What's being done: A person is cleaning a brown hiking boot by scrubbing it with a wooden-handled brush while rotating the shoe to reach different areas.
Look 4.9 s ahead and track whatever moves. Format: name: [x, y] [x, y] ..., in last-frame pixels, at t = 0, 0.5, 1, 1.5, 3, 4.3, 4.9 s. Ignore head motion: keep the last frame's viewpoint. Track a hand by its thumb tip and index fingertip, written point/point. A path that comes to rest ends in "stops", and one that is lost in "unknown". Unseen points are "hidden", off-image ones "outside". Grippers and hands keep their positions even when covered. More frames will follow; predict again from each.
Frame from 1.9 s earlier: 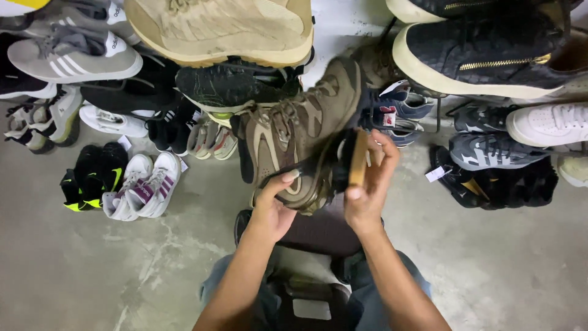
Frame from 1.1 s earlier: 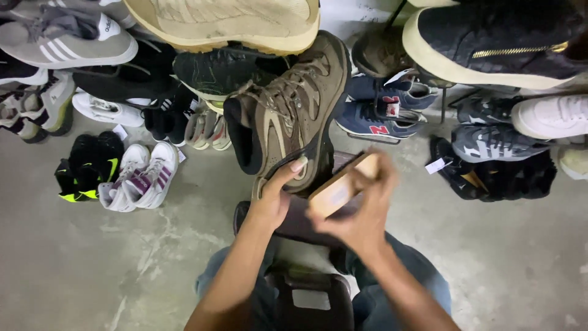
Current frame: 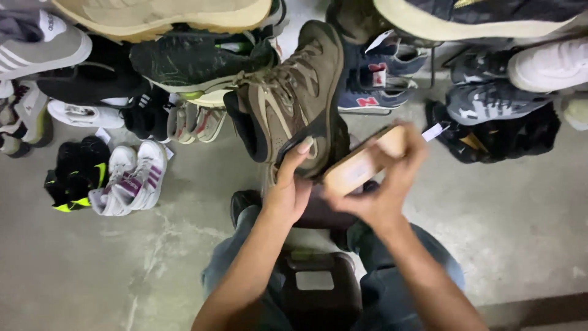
brown hiking boot: [292, 106] [293, 107] [292, 104] [288, 106] [283, 140] [280, 143] [283, 136]
wooden shoe brush: [365, 164] [368, 167] [338, 188] [337, 187] [331, 170] [321, 174] [328, 159]
left hand: [303, 148]/[312, 140] [312, 155]/[316, 149] [309, 159]/[310, 153] [310, 157]/[301, 135] [296, 153]/[286, 143] [306, 145]/[285, 150] [305, 135]/[286, 146]
right hand: [318, 194]/[370, 146] [319, 192]/[372, 152] [306, 220]/[338, 179] [303, 215]/[338, 184] [318, 195]/[330, 140] [307, 205]/[322, 146] [313, 186]/[336, 135]

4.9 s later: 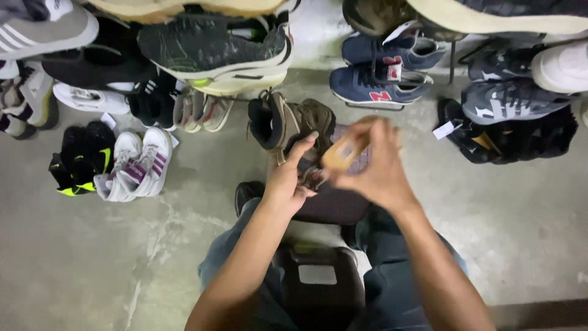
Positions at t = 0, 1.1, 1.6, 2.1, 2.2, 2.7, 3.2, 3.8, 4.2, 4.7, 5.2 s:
brown hiking boot: [294, 129] [300, 139] [300, 137] [297, 132] [298, 133] [293, 129] [292, 131] [296, 133] [302, 136] [307, 139] [304, 128]
wooden shoe brush: [342, 154] [352, 156] [344, 175] [330, 188] [350, 162] [333, 185] [328, 187] [344, 169] [354, 154] [355, 160] [352, 153]
left hand: [319, 128]/[295, 139] [322, 137]/[278, 147] [313, 145]/[296, 133] [312, 144]/[301, 137] [311, 141]/[304, 134] [308, 141]/[300, 133] [307, 143]/[294, 136] [310, 145]/[293, 137] [329, 137]/[285, 138] [334, 143]/[296, 138] [313, 140]/[300, 138]
right hand: [325, 181]/[351, 129] [341, 186]/[356, 137] [329, 208]/[349, 152] [322, 229]/[331, 170] [329, 193]/[359, 138] [326, 222]/[340, 170] [322, 233]/[325, 177] [337, 206]/[341, 149] [342, 175]/[356, 140] [343, 186]/[354, 142] [339, 174]/[353, 141]

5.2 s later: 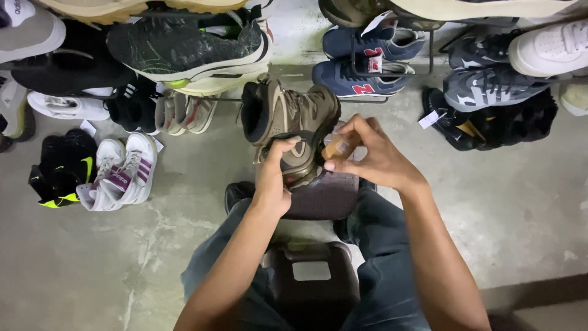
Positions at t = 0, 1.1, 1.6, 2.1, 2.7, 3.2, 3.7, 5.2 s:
wooden shoe brush: [340, 147] [338, 151] [339, 150] [338, 149] [330, 160] [343, 148] [344, 140] [341, 146]
left hand: [300, 136]/[288, 135] [304, 133]/[292, 132] [302, 131]/[282, 127] [307, 132]/[284, 128] [308, 131]/[291, 135] [297, 143]/[301, 146] [298, 147]/[304, 142] [307, 143]/[284, 134]
right hand: [328, 169]/[340, 135] [326, 178]/[335, 133] [328, 177]/[341, 134] [318, 173]/[340, 133] [312, 192]/[334, 141] [327, 179]/[347, 132] [326, 163]/[346, 124] [328, 177]/[338, 130]

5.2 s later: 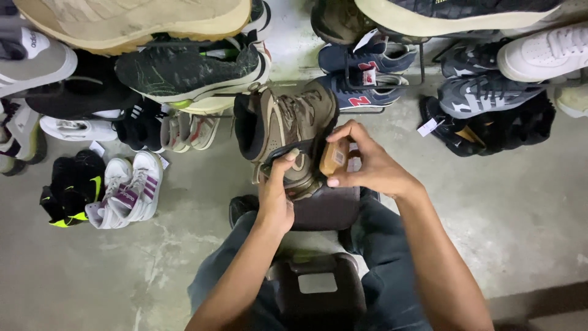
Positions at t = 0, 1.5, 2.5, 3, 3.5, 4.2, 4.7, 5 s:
brown hiking boot: [287, 131] [286, 125] [290, 119] [292, 123] stops
wooden shoe brush: [334, 156] [336, 155] [349, 139] [346, 142] [342, 144] [340, 152] [339, 144] [340, 140]
left hand: [301, 154]/[281, 147] [315, 164]/[284, 147] [302, 169]/[297, 153] [299, 173]/[292, 156] [295, 170]/[296, 155] [292, 176]/[296, 167] stops
right hand: [322, 186]/[330, 141] [327, 185]/[336, 138] [328, 163]/[353, 127] [330, 164]/[352, 126] [327, 171]/[346, 130] [326, 181]/[342, 135] [335, 161]/[344, 132] [341, 163]/[344, 128]

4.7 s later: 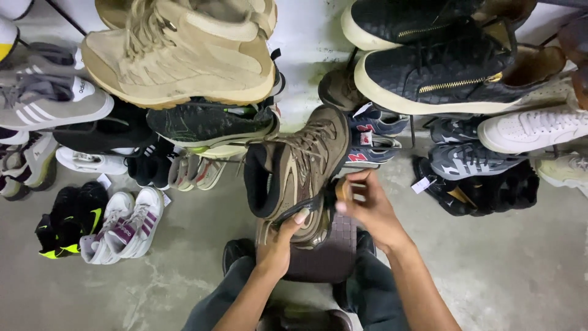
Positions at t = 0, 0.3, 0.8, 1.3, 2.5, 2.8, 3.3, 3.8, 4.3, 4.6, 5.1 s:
brown hiking boot: [299, 173] [300, 172] [300, 175] [299, 176] [297, 168] [297, 165] [294, 163] [290, 162] [285, 159] [286, 159] [280, 157]
wooden shoe brush: [341, 192] [342, 190] [343, 188] [343, 186] [342, 185] [342, 182] [339, 179] [337, 177] [337, 177] [337, 175] [331, 179]
left hand: [298, 219]/[299, 207] [299, 221]/[301, 210] [304, 222]/[302, 205] [302, 225]/[303, 214] [299, 223]/[295, 205] [301, 221]/[302, 206] [299, 219]/[298, 202] [298, 221]/[298, 204] [295, 218]/[297, 208] [293, 221]/[291, 200] [290, 212]/[288, 196]
right hand: [337, 208]/[345, 182] [342, 210]/[345, 178] [345, 197]/[345, 179] [341, 191]/[348, 184] [335, 203]/[344, 173] [330, 193]/[348, 172] [327, 186]/[347, 171] [323, 183]/[345, 169] [324, 180]/[345, 170] [322, 180]/[346, 169] [314, 185]/[338, 173]

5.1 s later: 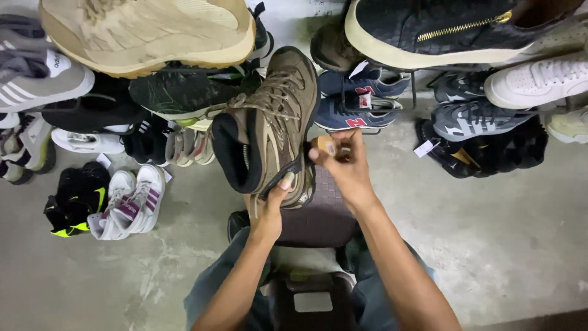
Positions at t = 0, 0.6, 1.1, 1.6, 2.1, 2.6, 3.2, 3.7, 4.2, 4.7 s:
wooden shoe brush: [324, 146] [317, 151] [316, 152] [314, 151] [316, 153] [316, 156] [316, 167] [319, 171] [314, 169] [309, 178]
left hand: [284, 184]/[281, 167] [275, 177]/[280, 171] [279, 176]/[271, 160] [279, 174]/[271, 156] [281, 174]/[272, 157] [279, 171]/[272, 157] [276, 167]/[263, 151] [293, 166]/[263, 151] [289, 158]/[260, 153] [286, 155]/[258, 155]
right hand: [306, 153]/[332, 140] [300, 156]/[327, 142] [300, 151]/[324, 145] [303, 151]/[326, 148] [301, 151]/[326, 148] [301, 156]/[325, 151] [299, 174]/[328, 161] [305, 178]/[330, 164] [298, 178]/[325, 159] [289, 206]/[312, 163]

